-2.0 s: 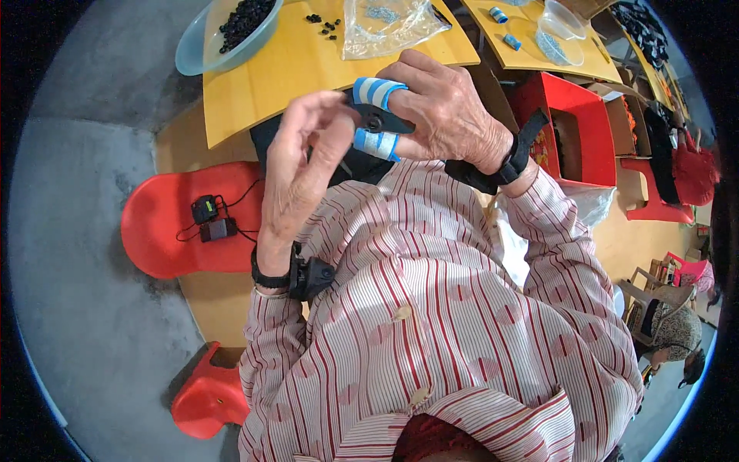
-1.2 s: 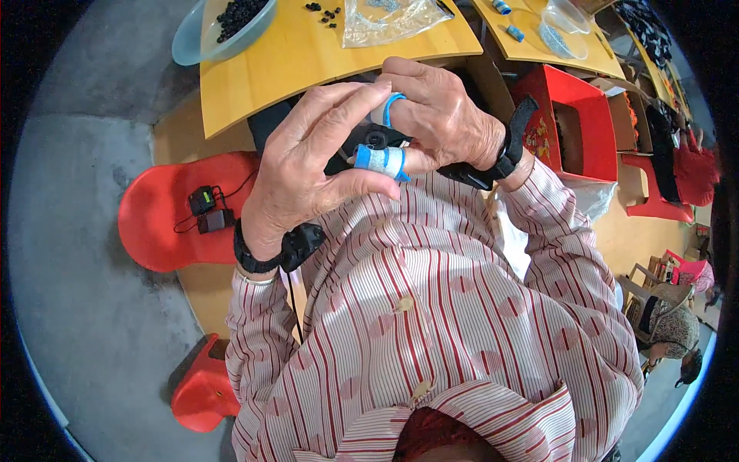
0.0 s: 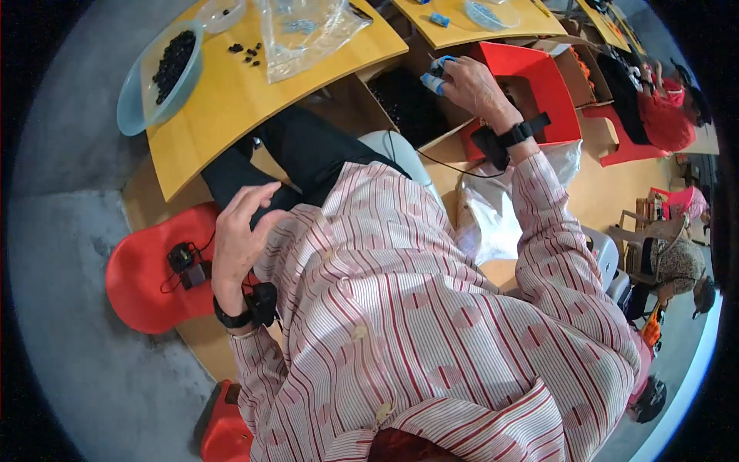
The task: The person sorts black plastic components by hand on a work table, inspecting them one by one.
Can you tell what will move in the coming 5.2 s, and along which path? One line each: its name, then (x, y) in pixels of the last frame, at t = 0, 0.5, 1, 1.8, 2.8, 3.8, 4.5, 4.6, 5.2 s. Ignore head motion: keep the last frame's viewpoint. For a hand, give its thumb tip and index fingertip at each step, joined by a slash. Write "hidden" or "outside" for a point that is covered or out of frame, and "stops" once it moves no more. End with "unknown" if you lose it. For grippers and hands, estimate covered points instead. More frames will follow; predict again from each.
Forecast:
left hand: (281, 215)/(276, 185) (275, 196)/(269, 176) (245, 95)/(241, 97) (235, 68)/(234, 56) (236, 62)/(235, 45) (181, 67)/(159, 59) (194, 71)/(169, 85) (195, 79)/(168, 87) (186, 88)/(177, 80)
right hand: (439, 79)/(444, 72) (441, 95)/(439, 87) (371, 140)/(352, 132) (313, 177)/(303, 174) (285, 175)/(283, 169) (288, 172)/(275, 163) stops

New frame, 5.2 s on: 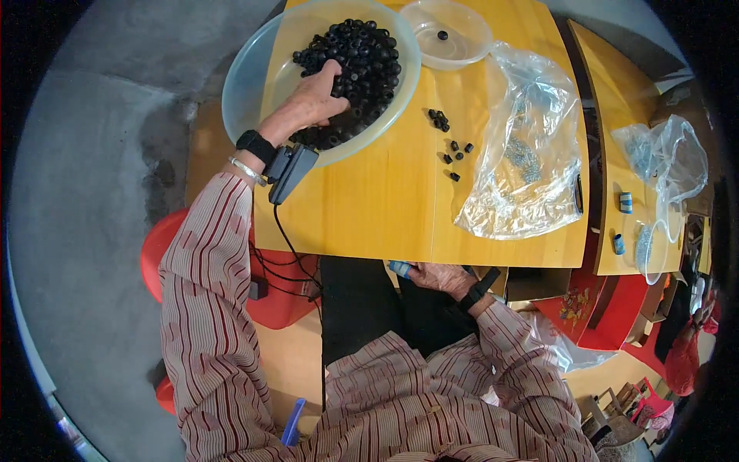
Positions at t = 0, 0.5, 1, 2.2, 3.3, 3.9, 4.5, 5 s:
handful of black plastic parts: hidden (335, 91) (326, 101) (416, 141) (429, 141) (419, 146) stops
left hand: (344, 100)/(336, 74) (343, 103)/(342, 81) (345, 97)/(340, 91) (430, 153)/(428, 141) (432, 170)/(441, 142) (369, 74)/(376, 35) (382, 85)/(389, 48) (380, 88)/(387, 71)

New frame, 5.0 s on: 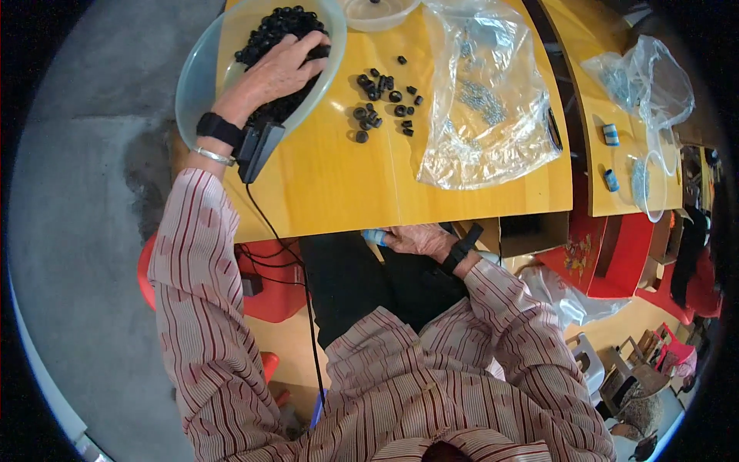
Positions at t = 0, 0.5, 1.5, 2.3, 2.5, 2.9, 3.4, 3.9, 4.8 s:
handful of black plastic parts: (315, 53) (313, 58) (399, 120) (387, 116) (391, 122) (383, 119) (383, 119) hidden hidden
left hand: (322, 63)/(326, 46) (319, 65)/(316, 52) (394, 138)/(404, 127) (404, 147)/(404, 117) (400, 150)/(397, 115) (351, 153)/(342, 132) (358, 159)/(345, 133) (361, 162)/(354, 137) (364, 158)/(356, 140)
right hand: (377, 236)/(373, 217) (377, 235)/(369, 214) (375, 234)/(367, 213) (376, 232)/(371, 218) (376, 230)/(372, 217) (374, 232)/(374, 216) (377, 232)/(380, 220) (383, 235)/(385, 227) (490, 150)/(494, 121)

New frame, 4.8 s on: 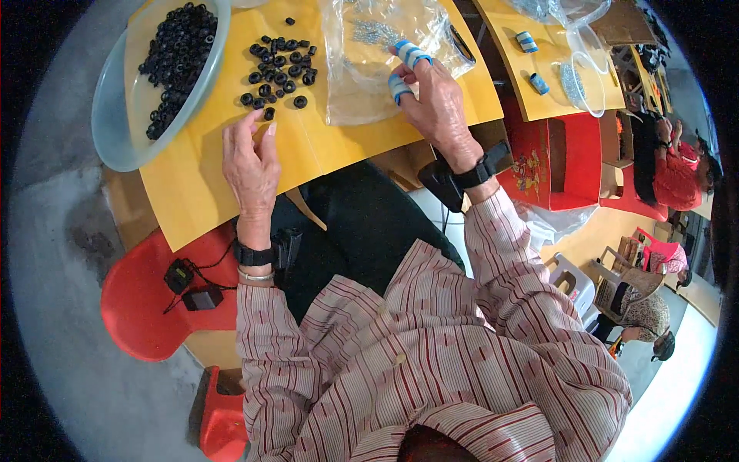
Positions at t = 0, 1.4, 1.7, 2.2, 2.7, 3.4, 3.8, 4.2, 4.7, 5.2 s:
small black plastic cylinder: (269, 113) (269, 113) (269, 113) (269, 113) (266, 125) (285, 187) (307, 214) (328, 245) (314, 228) (317, 217)
small metal pin: hidden hidden hidden hidden hidden hidden (324, 225) (336, 237) (317, 223) hidden
left hand: (271, 128)/(259, 113) (267, 129)/(260, 117) (260, 133)/(254, 119) (275, 129)/(264, 110) (271, 133)/(265, 120) (303, 194)/(279, 176) (321, 219)/(294, 204) (335, 238)/(317, 234) (329, 234)/(311, 218) (328, 233)/(317, 216)
right hand: (399, 82)/(394, 52) (410, 60)/(397, 37) (401, 67)/(384, 54) (402, 67)/(387, 51) (407, 59)/(396, 42) (351, 151)/(317, 121) (347, 213)/(313, 191) (368, 225)/(336, 217) (355, 225)/(319, 200) (347, 252)/(312, 246)

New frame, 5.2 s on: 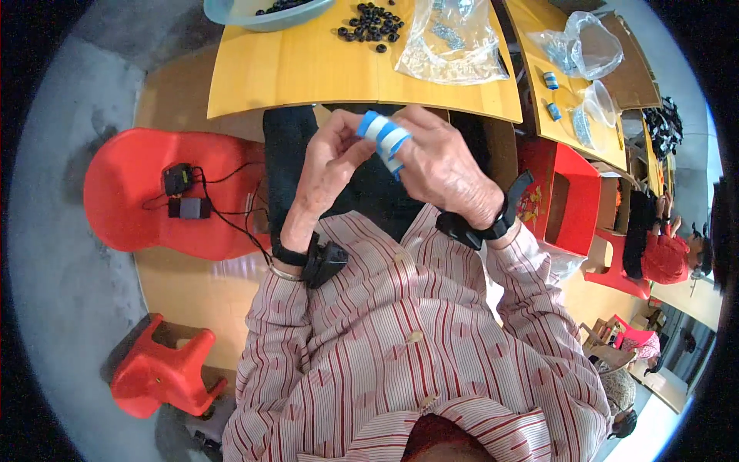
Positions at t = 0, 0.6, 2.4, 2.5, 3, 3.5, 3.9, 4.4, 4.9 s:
small black plastic cylinder: (374, 128) (371, 132) (320, 97) (331, 94) (346, 96) (358, 106) (367, 110) (398, 124) (404, 131)
small metal pin: hidden hidden (321, 95) (330, 92) (343, 93) (359, 100) (363, 105) (394, 118) (400, 124)
black plastic ring: hidden hidden hidden hidden hidden hidden (387, 131) (403, 135) (419, 138)
left hand: (379, 143)/(374, 127) (361, 138)/(368, 129) (324, 102)/(325, 89) (335, 99)/(337, 84) (351, 102)/(353, 86) (365, 110)/(366, 92) (372, 118)/(373, 93) (403, 133)/(404, 107) (405, 139)/(410, 115)
right hand: (394, 158)/(376, 127) (394, 135)/(388, 104) (368, 91)/(358, 43) (366, 103)/(346, 53) (383, 119)/(386, 56) (397, 141)/(396, 76) (420, 145)/(420, 110) (420, 159)/(426, 133) (435, 155)/(446, 133)

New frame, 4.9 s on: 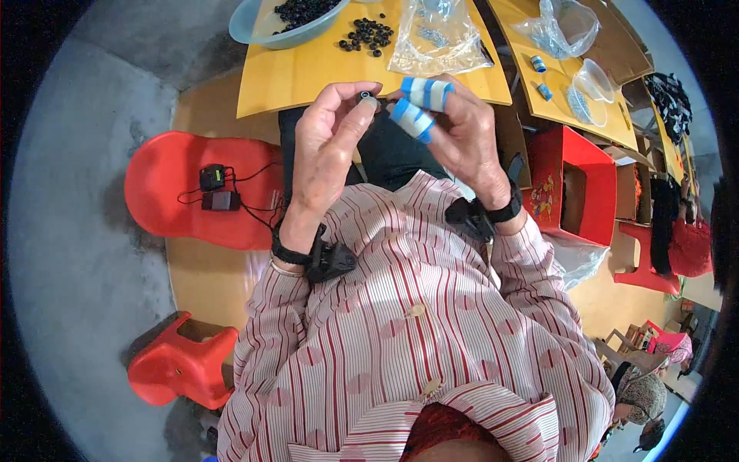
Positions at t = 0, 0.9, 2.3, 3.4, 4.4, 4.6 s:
small black plastic cylinder: (365, 97) (386, 107) (383, 107) (376, 113) hidden hidden
small metal pin: (365, 95) (389, 105) hidden hidden hidden hidden
black plastic ring: (382, 104) (399, 97) (395, 104) (385, 109) hidden hidden
left hand: (368, 105)/(374, 88) (388, 120)/(388, 105) (386, 117)/(378, 99) (381, 121)/(378, 107) (395, 117)/(398, 113) (396, 118)/(400, 115)
right hand: (399, 117)/(404, 96) (410, 101)/(406, 78) (414, 110)/(409, 84) (423, 115)/(422, 105) (420, 131)/(413, 102) (419, 138)/(413, 107)

